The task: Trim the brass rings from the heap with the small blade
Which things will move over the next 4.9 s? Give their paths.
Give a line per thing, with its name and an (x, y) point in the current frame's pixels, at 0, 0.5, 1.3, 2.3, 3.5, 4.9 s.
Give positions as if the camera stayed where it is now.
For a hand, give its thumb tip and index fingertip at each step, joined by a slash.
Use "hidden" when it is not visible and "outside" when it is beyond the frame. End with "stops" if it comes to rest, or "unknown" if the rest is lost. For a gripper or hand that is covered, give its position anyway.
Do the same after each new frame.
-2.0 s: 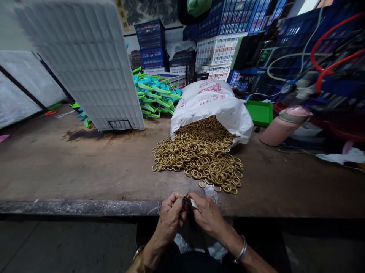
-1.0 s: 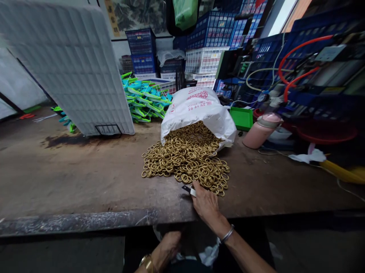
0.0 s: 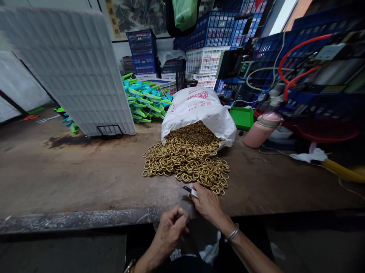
small blade with white-wrapped handle: (191, 191) (194, 193) (192, 191) (185, 181) (185, 187) (183, 203)
bunch of brass rings: hidden (187, 204) (183, 202) (178, 210) hidden hidden
left hand: (188, 215)/(188, 221) (185, 209)/(190, 203) (182, 202)/(183, 209) (176, 205)/(178, 213) (173, 196)/(172, 198) (174, 197)/(174, 204)
right hand: (195, 195)/(193, 192) (188, 201)/(191, 202) (186, 196)/(187, 204) (190, 185)/(188, 177) (187, 189)/(185, 187) (187, 206)/(179, 202)

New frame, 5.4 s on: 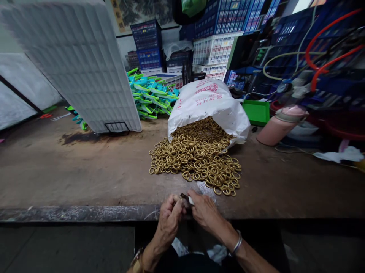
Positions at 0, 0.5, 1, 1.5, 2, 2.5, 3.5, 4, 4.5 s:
small blade with white-wrapped handle: (188, 199) (187, 182) (194, 189) (192, 189) (193, 190) (187, 200) (189, 184) stops
bunch of brass rings: hidden (174, 216) (174, 209) hidden hidden hidden (167, 210) hidden hidden
left hand: (183, 201)/(184, 212) (176, 198)/(180, 199) (177, 193)/(177, 190) (181, 196)/(179, 202) (179, 196)/(181, 205) (180, 197)/(179, 206) (170, 194)/(171, 197) (178, 195)/(177, 199) (177, 197)/(179, 205)
right hand: (197, 204)/(189, 199) (193, 185)/(191, 181) (189, 189)/(189, 192) (183, 192)/(185, 198) (187, 191)/(188, 198) (193, 206)/(184, 202) (187, 185)/(186, 188) (179, 193)/(183, 199) (181, 190)/(182, 198)

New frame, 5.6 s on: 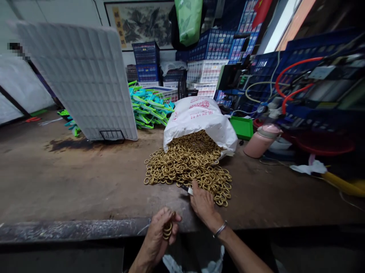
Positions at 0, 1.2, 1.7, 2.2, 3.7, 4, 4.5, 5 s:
small blade with white-wrapped handle: (188, 190) (190, 192) (186, 198) (181, 212) (182, 190) (233, 175) (211, 171) (215, 210)
bunch of brass rings: (167, 231) hidden hidden hidden (175, 226) stops
left hand: (171, 209)/(175, 215) (181, 211)/(183, 208) (176, 206)/(175, 216) (175, 207)/(173, 214) (179, 208)/(179, 214) (180, 207)/(181, 215) (182, 206)/(183, 207) (184, 210)/(183, 210)
right hand: (196, 194)/(193, 186) (181, 201)/(181, 202) (177, 203)/(179, 208) (187, 216)/(179, 214) (183, 190)/(183, 176) (231, 176)/(229, 171) (212, 172)/(210, 171) (216, 208)/(209, 200)

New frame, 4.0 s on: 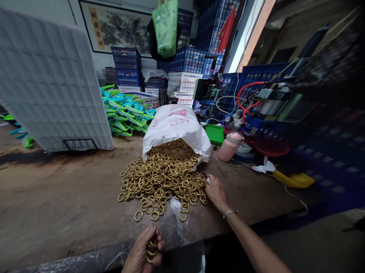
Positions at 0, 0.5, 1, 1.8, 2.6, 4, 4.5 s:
small blade with white-wrapped handle: (208, 180) (189, 178) (192, 220) (181, 221) (173, 223) (167, 236) (164, 227)
bunch of brass rings: (152, 249) (155, 245) (153, 249) hidden (152, 244) (150, 243) (150, 262)
brass ring: (182, 216) (182, 216) (182, 216) hidden (163, 234) (160, 236) (162, 247)
left hand: (156, 225)/(157, 234) (158, 224)/(161, 223) (160, 228)/(160, 228) (164, 234)/(164, 235) (164, 236)/(165, 243) (160, 232)/(158, 240) (158, 248)/(161, 261)
right hand: (206, 181)/(205, 177) (189, 180)/(188, 178) (194, 218)/(187, 210) (189, 224)/(182, 222) (164, 228)/(168, 233) (172, 237)/(164, 236) (172, 233)/(165, 228)

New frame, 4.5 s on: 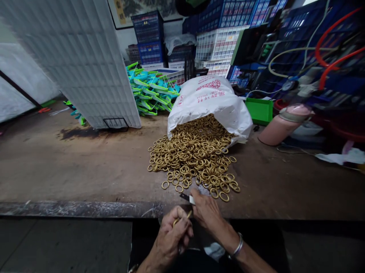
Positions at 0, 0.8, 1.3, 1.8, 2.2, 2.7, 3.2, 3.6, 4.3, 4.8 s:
small blade with white-wrapped handle: (189, 199) (185, 194) (191, 195) (193, 192) (186, 205) (184, 198) (173, 183) (178, 185) (195, 188) (194, 188)
bunch of brass rings: (177, 222) (167, 214) (169, 208) (169, 213) (169, 217) (170, 223) (162, 225) (162, 218) (169, 207) (169, 207)
brass ring: hidden hidden (181, 199) (183, 202) (179, 204) (184, 215) hidden hidden hidden hidden
left hand: (185, 214)/(187, 224) (169, 196)/(170, 201) (181, 200)/(181, 207) (179, 201)/(180, 210) (179, 200)/(178, 207) (179, 212)/(180, 220) (166, 206)/(169, 204) (167, 199)/(167, 204) (180, 202)/(184, 207) (180, 199)/(182, 207)
right hand: (197, 205)/(190, 200) (189, 196)/(184, 191) (184, 196)/(185, 201) (187, 194)/(187, 201) (191, 210)/(183, 206) (190, 203)/(186, 198) (181, 187)/(177, 179) (184, 187)/(179, 184) (183, 194)/(185, 199) (183, 192)/(185, 199)

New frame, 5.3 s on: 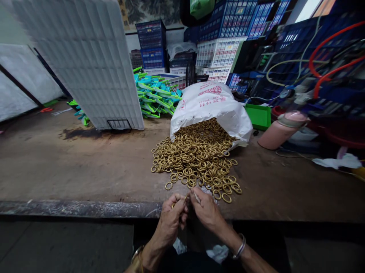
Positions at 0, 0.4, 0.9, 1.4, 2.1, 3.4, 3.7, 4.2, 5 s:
small blade with white-wrapped handle: (196, 197) (188, 200) (189, 185) (197, 186) (184, 179) (192, 192) (193, 193) (186, 195) (177, 178)
brass ring: hidden hidden hidden (192, 189) hidden (185, 196) (185, 198) (182, 200) (169, 211)
left hand: (185, 197)/(185, 206) (185, 202)/(184, 211) (202, 229)/(201, 238) (205, 243)/(206, 242) (188, 209)/(189, 212) (187, 198)/(186, 205) (184, 198)/(184, 205) (184, 201)/(183, 210) (170, 196)/(171, 203)
right hand: (191, 196)/(189, 201) (196, 204)/(190, 198) (194, 188)/(192, 180) (199, 187)/(195, 186) (187, 180)/(186, 178) (185, 191)/(189, 200) (191, 194)/(190, 201) (195, 200)/(189, 199) (184, 181)/(181, 173)

